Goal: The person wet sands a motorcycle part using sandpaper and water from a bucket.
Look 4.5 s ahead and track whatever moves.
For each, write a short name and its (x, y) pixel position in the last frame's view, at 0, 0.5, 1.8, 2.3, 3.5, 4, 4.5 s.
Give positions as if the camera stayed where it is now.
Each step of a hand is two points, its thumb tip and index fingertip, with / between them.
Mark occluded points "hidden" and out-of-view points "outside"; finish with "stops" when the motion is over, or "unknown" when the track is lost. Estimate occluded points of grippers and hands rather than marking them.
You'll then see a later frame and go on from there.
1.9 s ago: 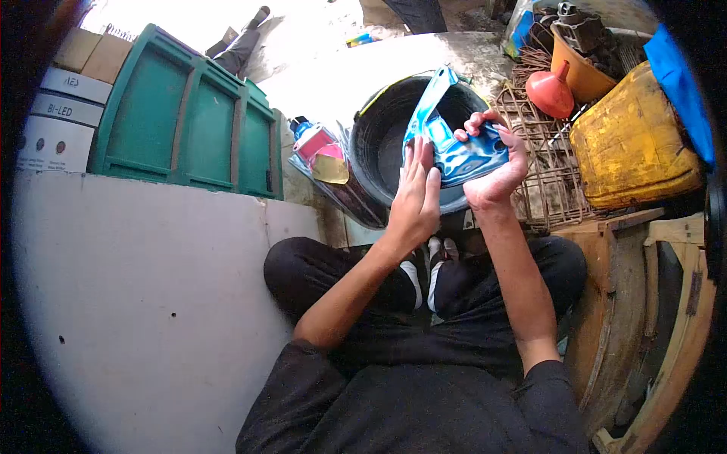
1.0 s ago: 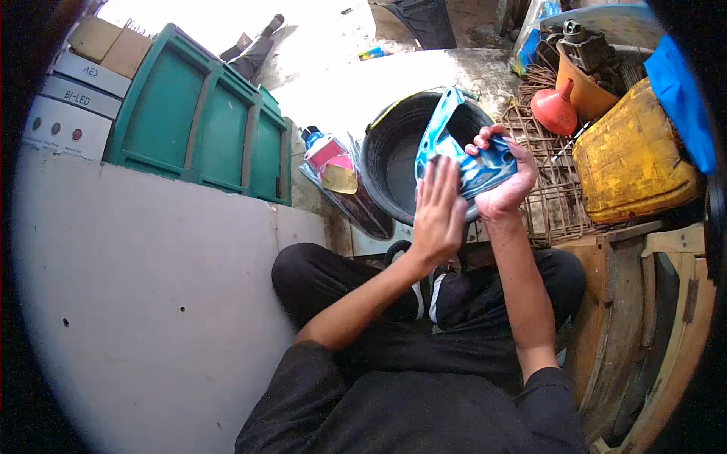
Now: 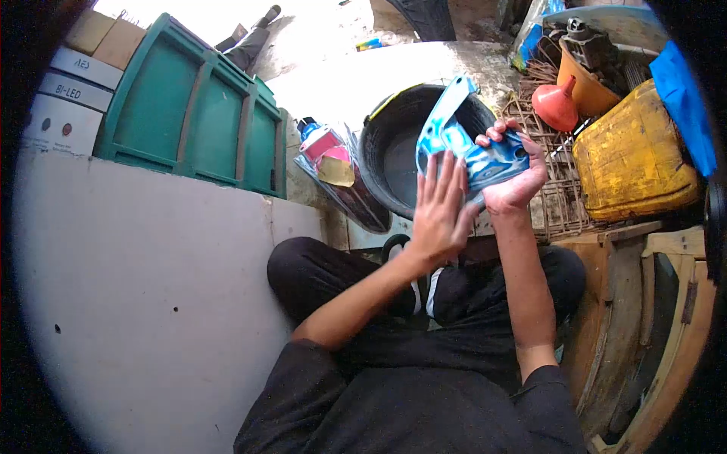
blue motorcycle cover panel: (463, 148) (462, 158) (468, 159) (459, 145) (441, 156) (445, 170) (446, 168)
brown sandpaper piece: hidden (426, 143) (428, 136) (462, 169) (371, 128) (351, 118) hidden
left hand: (463, 195)/(453, 158) (437, 171)/(440, 146) (437, 157)/(445, 136) (462, 197)/(476, 172) (352, 129)/(373, 118) (337, 121)/(359, 112) (404, 124)/(410, 136)
right hand: (528, 141)/(510, 121) (532, 140)/(519, 132) (535, 141)/(520, 132) (534, 139)/(520, 129) (506, 124)/(492, 117) (395, 180)/(403, 158) (413, 195)/(413, 185)

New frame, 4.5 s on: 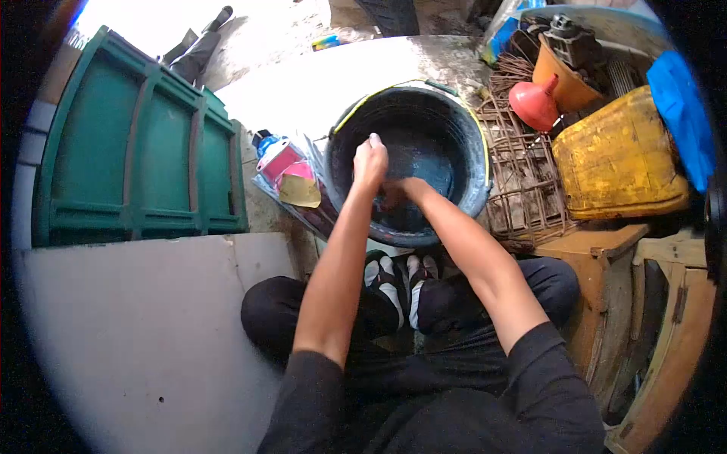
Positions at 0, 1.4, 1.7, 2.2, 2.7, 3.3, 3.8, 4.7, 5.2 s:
blue motorcycle cover panel: (416, 173) (415, 133) (398, 127) (405, 138) (421, 148) (449, 145) (459, 123) (479, 116) (466, 127)
brown sandpaper piece: hidden (376, 150) (350, 134) (358, 117) (377, 117) (408, 125) (422, 129) (462, 154) (481, 179)
left hand: (373, 134)/(379, 146) (384, 144)/(386, 134) (364, 127)/(360, 110) (372, 119)/(371, 108) (387, 120)/(390, 111) (434, 159)/(435, 127) (447, 170)/(442, 131) (475, 204)/(485, 165) (488, 228)/(505, 194)
right hand: (383, 205)/(381, 193) (480, 108)/(462, 98) (463, 112)/(463, 104) (445, 129)/(430, 125) (424, 123)/(418, 124) (459, 94)/(442, 98) (487, 91)/(447, 91) (496, 82)/(462, 84) (486, 87)/(456, 87)

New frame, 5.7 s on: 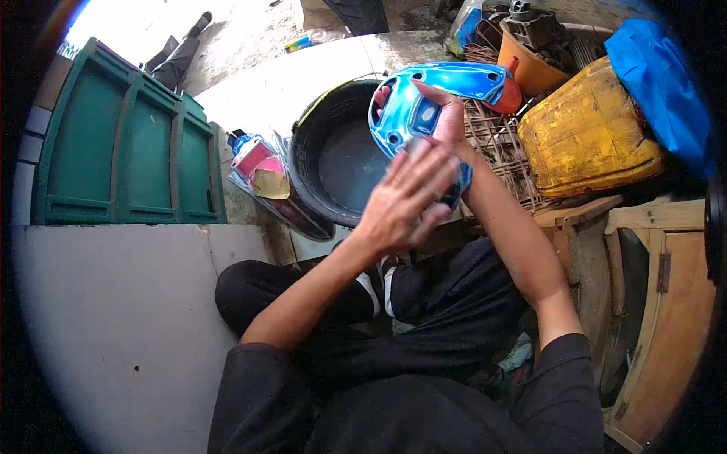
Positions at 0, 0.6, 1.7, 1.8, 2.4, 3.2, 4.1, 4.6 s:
blue motorcycle cover panel: (412, 113) (405, 116) (425, 131) (427, 122) (422, 117) (432, 122) (427, 116) (428, 124)
brown sandpaper piece: (427, 154) (401, 140) (371, 115) (397, 130) (405, 140) (403, 131) (430, 160) (378, 117)
left hand: (446, 208)/(456, 163) (451, 198)/(430, 138) (400, 144)/(398, 109) (413, 168)/(419, 134) (412, 172)/(431, 150) (402, 151)/(417, 126) (435, 198)/(455, 179) (390, 137)/(401, 116)
right hand: (416, 78)/(394, 82) (406, 81)/(373, 84) (430, 83)/(397, 91) (426, 86)/(395, 91) (433, 79)/(397, 86) (445, 83)/(423, 84) (443, 76)/(421, 80) (435, 80)/(407, 87)

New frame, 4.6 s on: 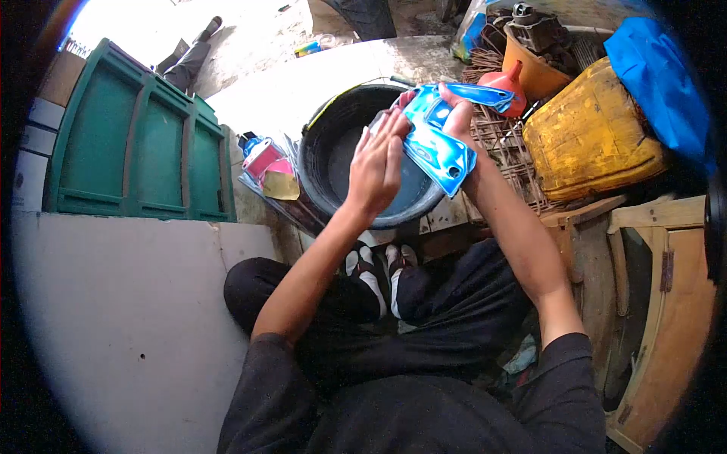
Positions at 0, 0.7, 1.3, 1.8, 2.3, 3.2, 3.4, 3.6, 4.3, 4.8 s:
blue motorcycle cover panel: (433, 127) (431, 121) (421, 127) (438, 119) (440, 122) (435, 129) (441, 128) (439, 113) (431, 112) (435, 120)
brown sandpaper piece: (384, 119) (423, 142) (433, 148) (431, 140) (424, 140) (417, 135) (422, 131) (451, 140) (450, 156) (421, 135)
left hand: (395, 139)/(406, 119) (419, 170)/(441, 144) (450, 194)/(443, 142) (431, 171)/(432, 133) (421, 152)/(435, 127) (419, 159)/(428, 131) (421, 154)/(429, 122) (440, 180)/(457, 137) (447, 199)/(473, 167) (418, 168)/(438, 138)
right hand: (440, 84)/(413, 91) (433, 88)/(411, 102) (425, 94)/(411, 107) (443, 88)/(436, 103) (448, 90)/(437, 104) (442, 92)/(432, 106) (452, 85)/(438, 95) (458, 85)/(440, 91) (450, 79)/(424, 82) (442, 86)/(424, 96)

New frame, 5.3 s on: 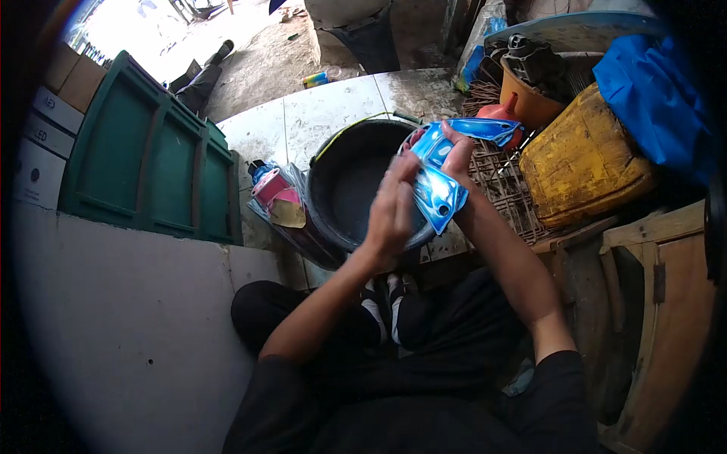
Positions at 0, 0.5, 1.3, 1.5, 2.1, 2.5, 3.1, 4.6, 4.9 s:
blue motorcycle cover panel: (434, 162) (429, 159) (431, 168) (426, 155) (421, 155) (431, 156) (420, 159) (430, 166) (432, 158)
brown sandpaper piece: (406, 165) (448, 197) (398, 159) (447, 197) (433, 199) (404, 168) (453, 222) (393, 161) (416, 173)
left hand: (404, 187)/(416, 163) (444, 239)/(463, 212) (405, 184)/(416, 161) (440, 233)/(462, 208) (438, 238)/(457, 215) (402, 191)/(422, 168) (443, 253)/(463, 230) (401, 182)/(407, 159) (422, 202)/(427, 175)
right hand: (444, 122)/(424, 130) (444, 119)/(424, 129) (438, 124)/(418, 132) (437, 116)/(413, 123) (432, 118)/(403, 122) (437, 115)/(408, 119) (429, 117)/(397, 124) (437, 120)/(415, 132) (427, 119)/(412, 130)

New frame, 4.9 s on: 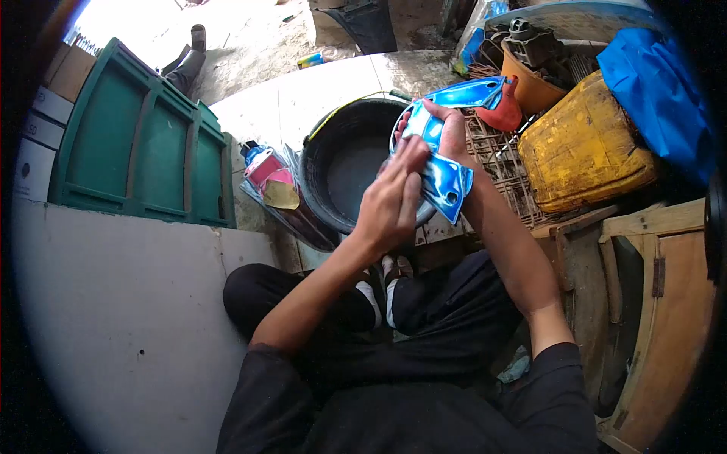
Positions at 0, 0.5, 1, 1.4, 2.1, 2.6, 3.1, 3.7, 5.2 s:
blue motorcycle cover panel: (429, 136) (422, 138) (430, 138) (459, 93) (455, 91) (455, 93) (456, 93) (458, 92) (459, 88)
brown sandpaper piece: (413, 151) (437, 168) (429, 169) (424, 159) (423, 166) (421, 165) (417, 162) (421, 167) (417, 162)
left hand: (420, 181)/(425, 154) (436, 205)/(449, 163) (426, 196)/(437, 160) (424, 191)/(433, 157) (425, 193)/(430, 158) (422, 190)/(426, 159) (417, 187)/(422, 159) stops
right hand: (425, 97)/(410, 108) (414, 107)/(408, 119) (426, 103)/(427, 113) (433, 107)/(433, 116) (429, 113)/(427, 122) (433, 113)/(432, 123) (431, 115)/(441, 123) (434, 115)/(444, 122) (437, 115)/(442, 118)

